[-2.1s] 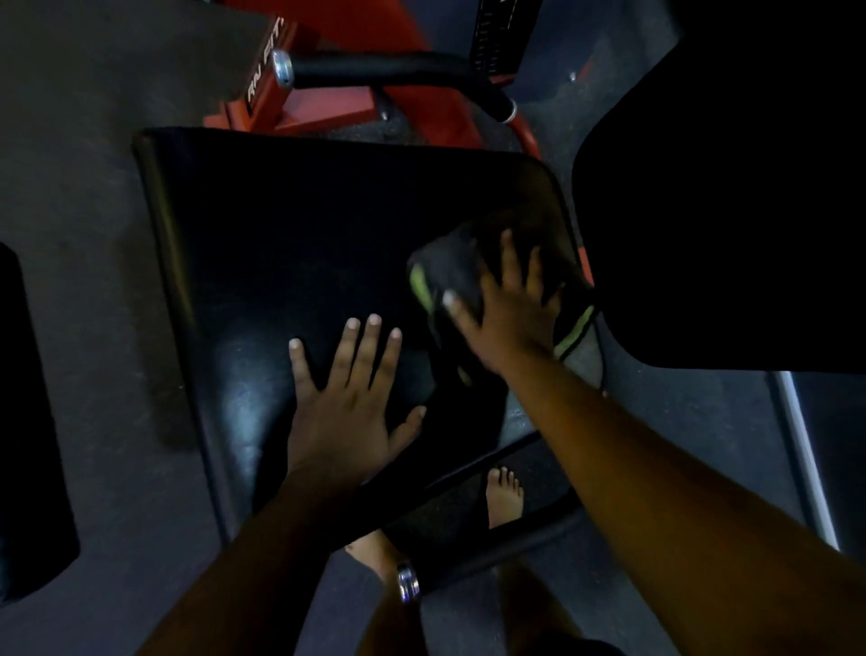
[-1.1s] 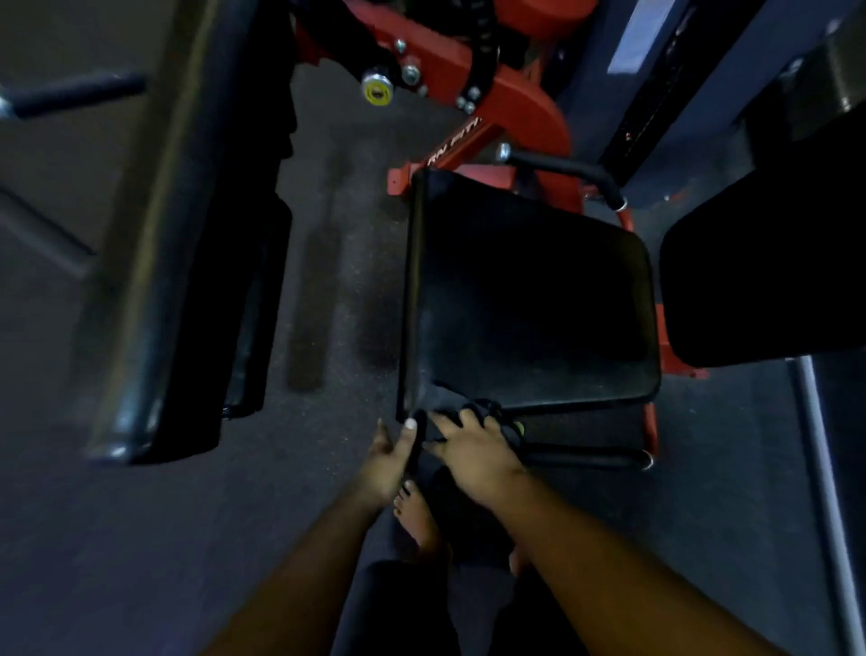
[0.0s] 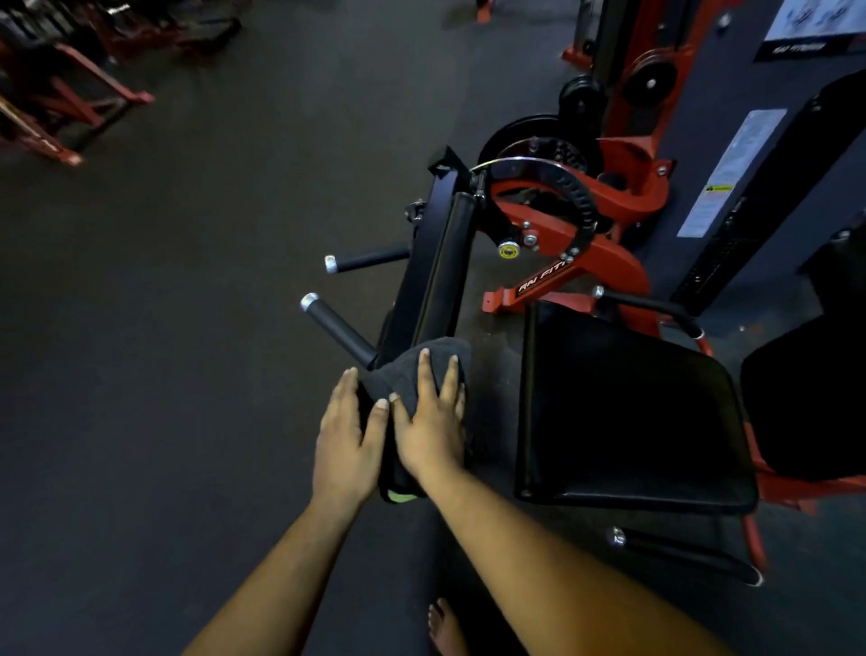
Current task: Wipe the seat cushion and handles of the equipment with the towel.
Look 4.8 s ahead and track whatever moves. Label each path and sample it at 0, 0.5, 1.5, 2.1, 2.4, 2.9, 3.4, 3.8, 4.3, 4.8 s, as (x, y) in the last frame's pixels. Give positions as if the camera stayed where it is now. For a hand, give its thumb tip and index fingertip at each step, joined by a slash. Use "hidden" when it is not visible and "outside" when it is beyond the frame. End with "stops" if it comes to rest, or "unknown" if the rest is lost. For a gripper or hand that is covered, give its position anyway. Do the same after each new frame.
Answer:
grey and green towel: (417, 392) (438, 293) (463, 250) (453, 296) (432, 372) (386, 491) (283, 525) (287, 462) (357, 418) (367, 390)
left hand: (378, 401)/(351, 370) (436, 332)/(412, 298) (436, 330)/(421, 304) (423, 324)/(406, 302) (409, 361)/(393, 327) (375, 516)/(380, 474) (274, 507)/(280, 494) (274, 433)/(281, 419) (342, 403)/(344, 400) (344, 391)/(351, 390)
right hand: (392, 395)/(427, 350) (426, 280)/(455, 246) (461, 224)/(475, 220) (446, 271)/(470, 264) (417, 361)/(451, 333) (365, 511)/(397, 457) (310, 494)/(338, 467) (301, 432)/(318, 436) (372, 404)/(401, 404) (363, 382)/(389, 364)

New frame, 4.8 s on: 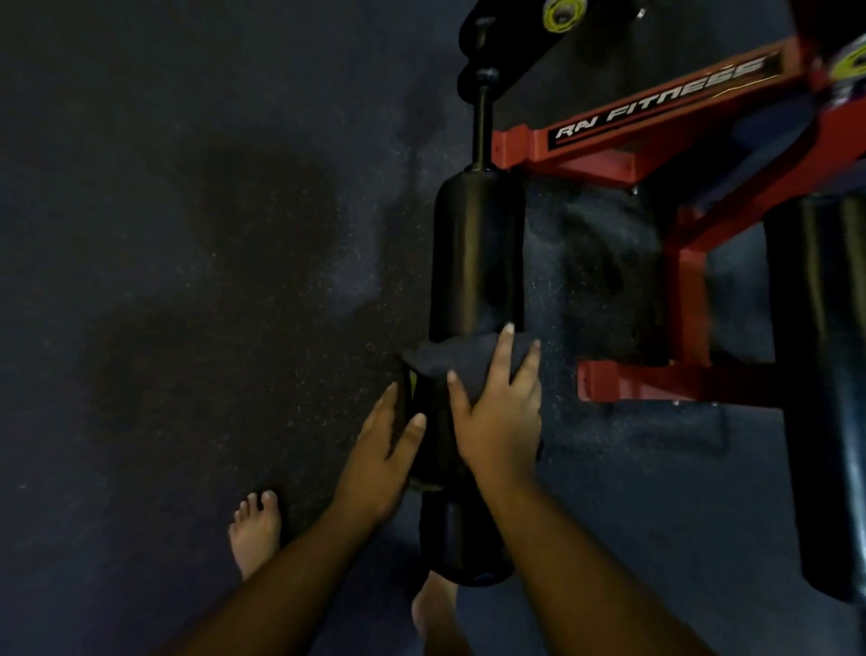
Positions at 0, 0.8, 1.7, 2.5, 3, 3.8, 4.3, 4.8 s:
grey and green towel: (467, 392) (469, 273) (478, 312) (472, 246) (484, 412) (479, 460) outside hidden
left hand: (422, 407)/(396, 376) (455, 348)/(417, 312) (449, 341)/(446, 319) (451, 368)/(417, 343) (421, 411)/(393, 389) (423, 496)/(379, 456) outside unknown
right hand: (451, 372)/(514, 326) (470, 243)/(493, 194) (481, 295)/(523, 248) (428, 230)/(473, 160) (448, 438)/(436, 379) (452, 466)/(467, 407) outside unknown

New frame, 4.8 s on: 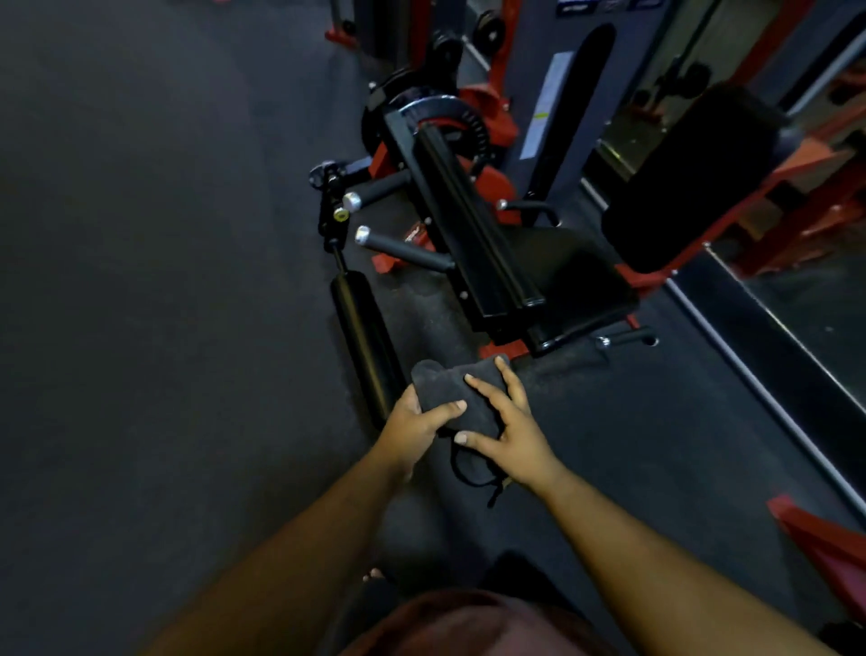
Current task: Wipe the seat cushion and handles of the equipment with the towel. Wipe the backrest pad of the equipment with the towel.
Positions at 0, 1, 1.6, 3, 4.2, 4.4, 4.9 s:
grey and green towel: (460, 403) (750, 305) (793, 181) (756, 124) (737, 140) (715, 151) (650, 223)
left hand: (461, 406)/(453, 383) (759, 266)/(783, 244) (759, 165)/(753, 155) (737, 191)/(698, 163) (716, 210)/(672, 195) (709, 217)/(662, 209) (679, 251)/(642, 253)
right hand: (455, 435)/(466, 377) (758, 319)/(763, 282) (836, 168)/(846, 168) (740, 147)/(734, 114) (700, 178)/(678, 145) (680, 184)/(662, 150) (626, 246)/(606, 221)

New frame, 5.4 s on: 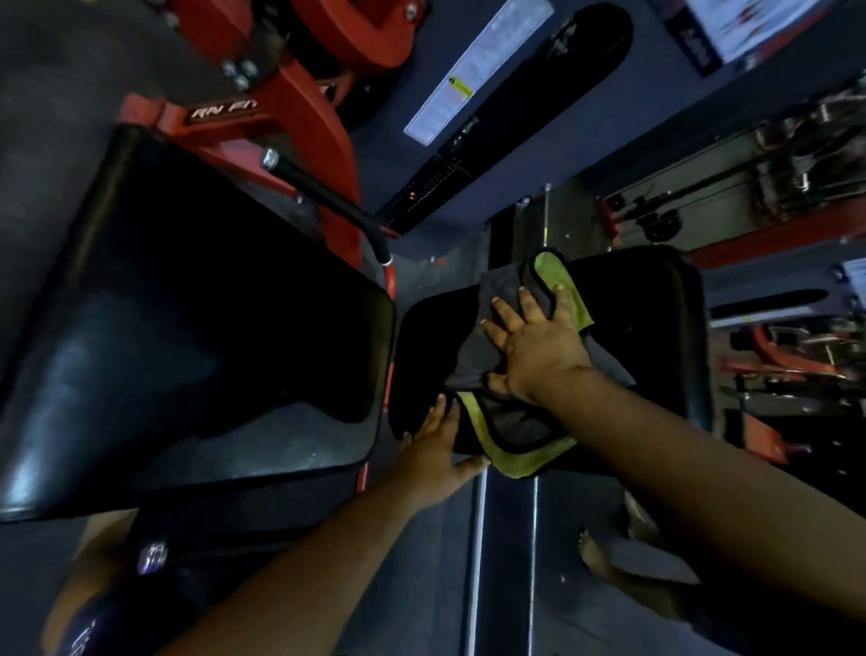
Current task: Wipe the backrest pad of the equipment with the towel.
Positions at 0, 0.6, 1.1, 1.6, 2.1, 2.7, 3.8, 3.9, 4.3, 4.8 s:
grey and green towel: (530, 368) (531, 389) (439, 396) (624, 425) (641, 390) (532, 328) (562, 410) (600, 398) (637, 413) (557, 573)
left hand: (488, 454)/(456, 392) (455, 476)/(422, 414) (400, 493)/(369, 438) (532, 496)/(493, 404) (540, 452)/(504, 375) (487, 440)/(439, 383) (505, 483)/(459, 390) (534, 479)/(496, 378) (545, 490)/(508, 379) (533, 628)/(493, 524)
right hand: (480, 373)/(483, 312) (459, 404)/(471, 337) (407, 443)/(389, 388) (560, 470)/(558, 389) (585, 398)/(611, 319) (492, 320)/(515, 254) (522, 451)/(524, 367) (546, 423)/(559, 336) (578, 440)/(603, 364) (542, 616)/(528, 552)

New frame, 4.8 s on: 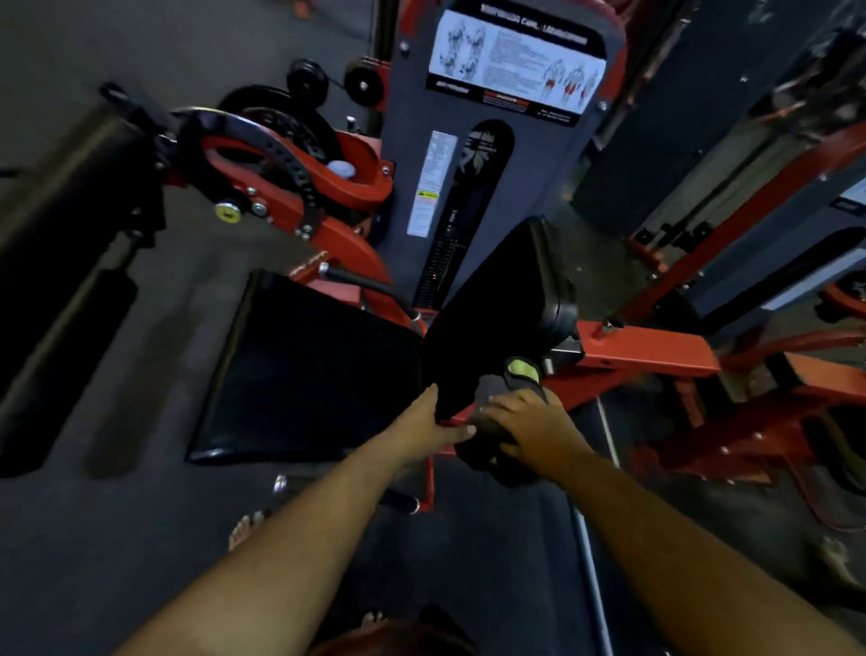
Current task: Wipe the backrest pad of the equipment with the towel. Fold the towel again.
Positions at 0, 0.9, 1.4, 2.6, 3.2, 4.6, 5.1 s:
grey and green towel: (503, 417) outside hidden hidden hidden hidden hidden
left hand: (476, 432)/(454, 394) outside unknown
right hand: (499, 445)/(482, 408) outside unknown

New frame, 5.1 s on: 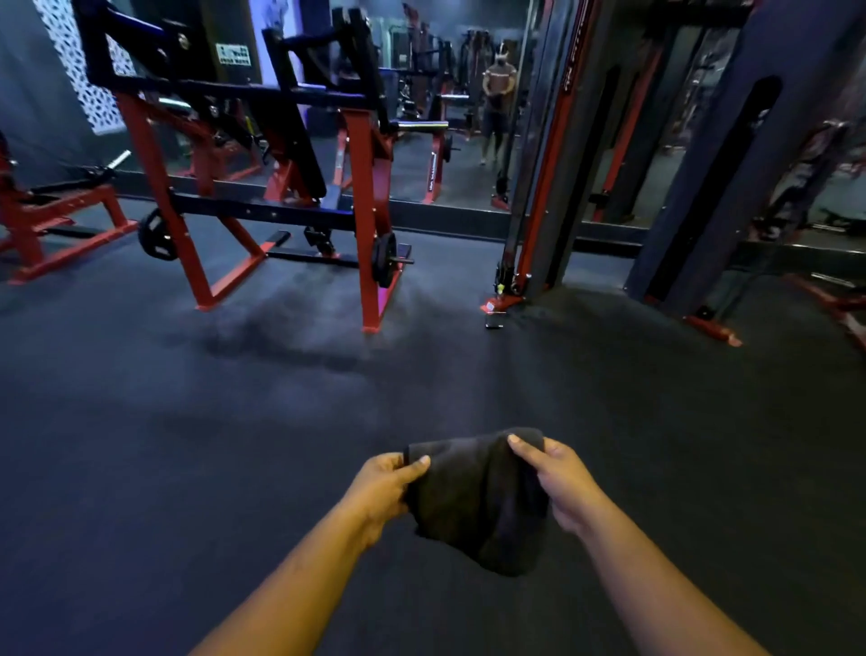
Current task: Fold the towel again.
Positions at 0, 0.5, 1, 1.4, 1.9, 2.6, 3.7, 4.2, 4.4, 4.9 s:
grey and green towel: (478, 495) (495, 315) (491, 232) (486, 192) (490, 183) (470, 165) (501, 151) (468, 142) (448, 138) (400, 133)
left hand: (430, 461)/(433, 465) (473, 311)/(464, 281) (473, 212)/(466, 214) (474, 163)/(477, 170) (481, 177)/(479, 181) (458, 160)/(458, 163) (493, 146)/(492, 150) (458, 140)/(458, 142) (439, 138)/(437, 139) (389, 135)/(394, 142)
right hand: (509, 441)/(503, 444) (527, 319)/(534, 295) (526, 215)/(523, 216) (512, 185)/(505, 192) (499, 171)/(498, 173) (479, 160)/(481, 161) (507, 149)/(510, 148) (473, 134)/(472, 137) (451, 131)/(450, 130) (401, 132)/(396, 129)

